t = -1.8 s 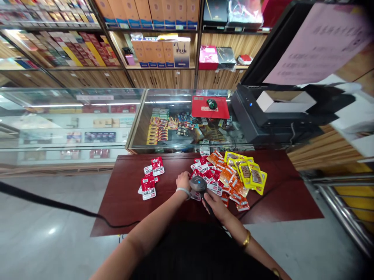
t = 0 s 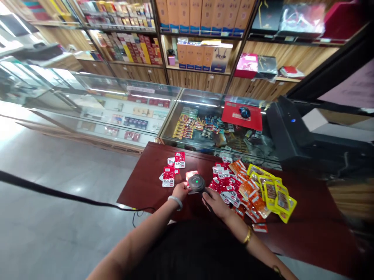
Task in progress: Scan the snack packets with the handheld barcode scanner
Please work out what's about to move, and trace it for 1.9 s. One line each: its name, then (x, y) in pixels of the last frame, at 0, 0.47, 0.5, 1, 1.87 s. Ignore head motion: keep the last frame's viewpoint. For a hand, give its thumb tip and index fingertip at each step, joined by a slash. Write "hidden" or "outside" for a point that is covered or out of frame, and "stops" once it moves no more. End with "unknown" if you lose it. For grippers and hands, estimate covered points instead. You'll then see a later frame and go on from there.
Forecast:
handheld barcode scanner: (197, 184) (193, 189) (193, 188) (220, 188) (203, 187)
red and white snack packet: (190, 177) (170, 184) stops
red and white snack packet: hidden hidden hidden (211, 196) (185, 184)
left hand: (192, 189)/(190, 190) (165, 187)/(163, 193) (164, 186)/(162, 192) (209, 190)/(205, 185) (185, 188)/(178, 186)
right hand: (202, 192)/(199, 192) (198, 197)/(196, 197) (199, 197)/(197, 197) (225, 196)/(222, 202) (208, 195)/(206, 199)

